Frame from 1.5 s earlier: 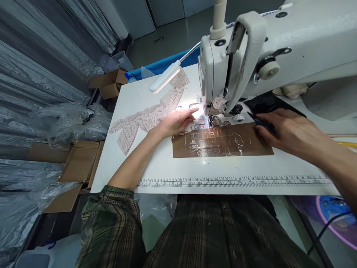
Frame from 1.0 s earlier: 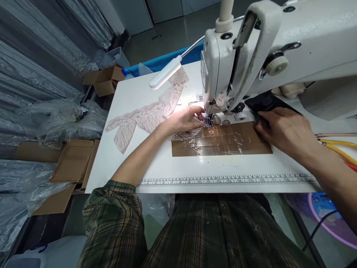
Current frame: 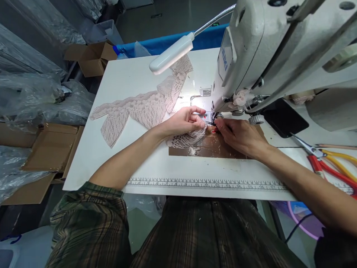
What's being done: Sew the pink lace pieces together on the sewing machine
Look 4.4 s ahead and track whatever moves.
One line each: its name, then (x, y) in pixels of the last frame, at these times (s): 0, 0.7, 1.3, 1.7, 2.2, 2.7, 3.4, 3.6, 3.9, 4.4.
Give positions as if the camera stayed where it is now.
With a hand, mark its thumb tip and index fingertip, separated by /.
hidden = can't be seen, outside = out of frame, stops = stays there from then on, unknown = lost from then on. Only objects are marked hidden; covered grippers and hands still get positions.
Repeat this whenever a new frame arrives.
blue thread snips: (221, 123) (219, 126) (215, 121) (218, 126) (220, 126) (219, 126) (214, 122) (222, 126) hidden hidden
stitched pink lace pieces: (189, 138) (190, 138) (187, 136) (189, 137) (188, 137) (188, 137) (187, 136) (187, 135) (182, 133) (180, 133)
left hand: (205, 128)/(206, 116) (205, 129)/(205, 113) (199, 131)/(205, 114) (204, 130)/(206, 114) (204, 129)/(206, 112) (205, 130)/(206, 113) (203, 129)/(206, 115) (200, 126)/(208, 112) (158, 83)/(162, 79) (178, 87)/(173, 92)
right hand: (215, 121)/(219, 135) (209, 124)/(219, 135) (215, 117)/(215, 130) (209, 123)/(218, 134) (209, 123)/(217, 134) (209, 124)/(220, 135) (213, 120)/(217, 135) (226, 126)/(230, 139) (246, 130)/(255, 141) (243, 131)/(252, 141)

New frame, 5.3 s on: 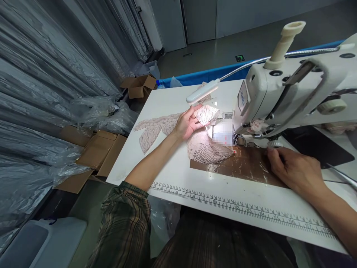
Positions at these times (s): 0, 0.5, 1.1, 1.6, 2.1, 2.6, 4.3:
blue thread snips: hidden hidden hidden (281, 147) (288, 154) stops
stitched pink lace pieces: (206, 144) (207, 144) (206, 127) (213, 116) stops
pink lace piece: (161, 125) (161, 125) (161, 125) (161, 125) (167, 128) (165, 127) (115, 138)
left hand: (194, 106)/(203, 106) (198, 118)/(204, 109) (215, 102)/(215, 94) (218, 127)/(218, 116) (170, 122)/(173, 118) (182, 131)/(179, 134) (96, 132)/(108, 130)
right hand: (268, 154)/(270, 161) (267, 155)/(273, 162) (268, 149)/(266, 158) (273, 149)/(279, 138) unknown

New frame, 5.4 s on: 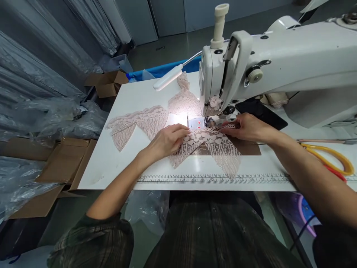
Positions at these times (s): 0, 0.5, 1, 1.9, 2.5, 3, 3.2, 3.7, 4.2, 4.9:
pink lace piece: (205, 143) (201, 138) (211, 142) (192, 149) (189, 149) (189, 149) (190, 149) (190, 149) (190, 149) (191, 154)
left hand: (183, 138)/(189, 134) (177, 132)/(192, 132) (204, 162)/(206, 137) (191, 142)/(186, 129) (188, 144)/(184, 130) (188, 144)/(182, 129) (189, 145)/(182, 128) (189, 146)/(183, 130) (189, 145)/(182, 130) (196, 138)/(199, 137)

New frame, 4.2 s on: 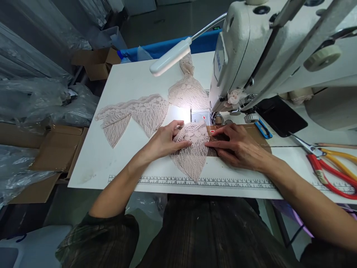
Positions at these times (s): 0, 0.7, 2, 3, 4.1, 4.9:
pink lace piece: (192, 148) (194, 154) (200, 149) (200, 146) (201, 134) (198, 133)
left hand: (192, 145)/(185, 125) (200, 137)/(204, 135) (205, 137)/(210, 126) (208, 142)/(210, 136) (201, 132)/(202, 124) (209, 149)/(207, 140)
right hand: (217, 149)/(205, 147) (217, 149)/(204, 147) (220, 143)/(210, 140) (219, 143)/(210, 139) (236, 135)/(223, 125) (212, 148)/(208, 144)

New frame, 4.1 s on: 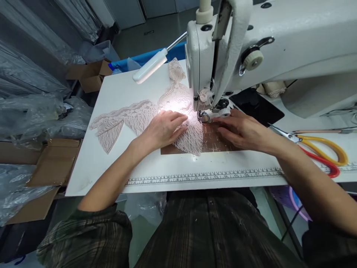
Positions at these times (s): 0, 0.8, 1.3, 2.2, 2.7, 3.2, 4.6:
pink lace piece: (189, 132) (185, 132) (188, 127) (188, 128) (186, 126) (185, 124) (184, 115)
left hand: (188, 131)/(189, 123) (196, 146)/(194, 138) (189, 140)/(196, 140) (195, 151)/(195, 152) (194, 149)/(197, 152) (196, 144)/(195, 148) (196, 131)/(198, 132)
right hand: (220, 131)/(208, 123) (199, 145)/(197, 141) (201, 161)/(196, 152) (210, 135)/(199, 133) (210, 138)/(200, 138) (208, 136)/(199, 133) (215, 125)/(211, 126)

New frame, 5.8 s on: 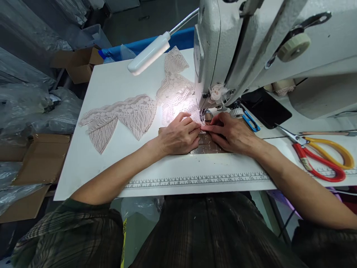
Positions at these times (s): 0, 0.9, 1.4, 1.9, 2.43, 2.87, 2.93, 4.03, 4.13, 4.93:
pink lace piece: (119, 115) (119, 115) (119, 115) (119, 115) (119, 115) (119, 115) (119, 115) (122, 121) (122, 122) (177, 144)
left hand: (200, 137)/(199, 134) (199, 136)/(199, 127) (200, 136)/(199, 122) (200, 135)/(200, 122) (198, 131)/(199, 110) (194, 119)/(192, 102) (190, 113)/(187, 97) (137, 112)/(136, 120) (132, 110)/(133, 118) (175, 129)/(172, 129)
right hand: (210, 134)/(201, 129) (209, 132)/(201, 125) (210, 131)/(204, 128) (215, 117)/(214, 121) (220, 120)/(225, 122) (219, 121)/(223, 127) (219, 122)/(222, 127) (215, 129)/(212, 118) (215, 129)/(212, 119) (204, 144)/(206, 136)

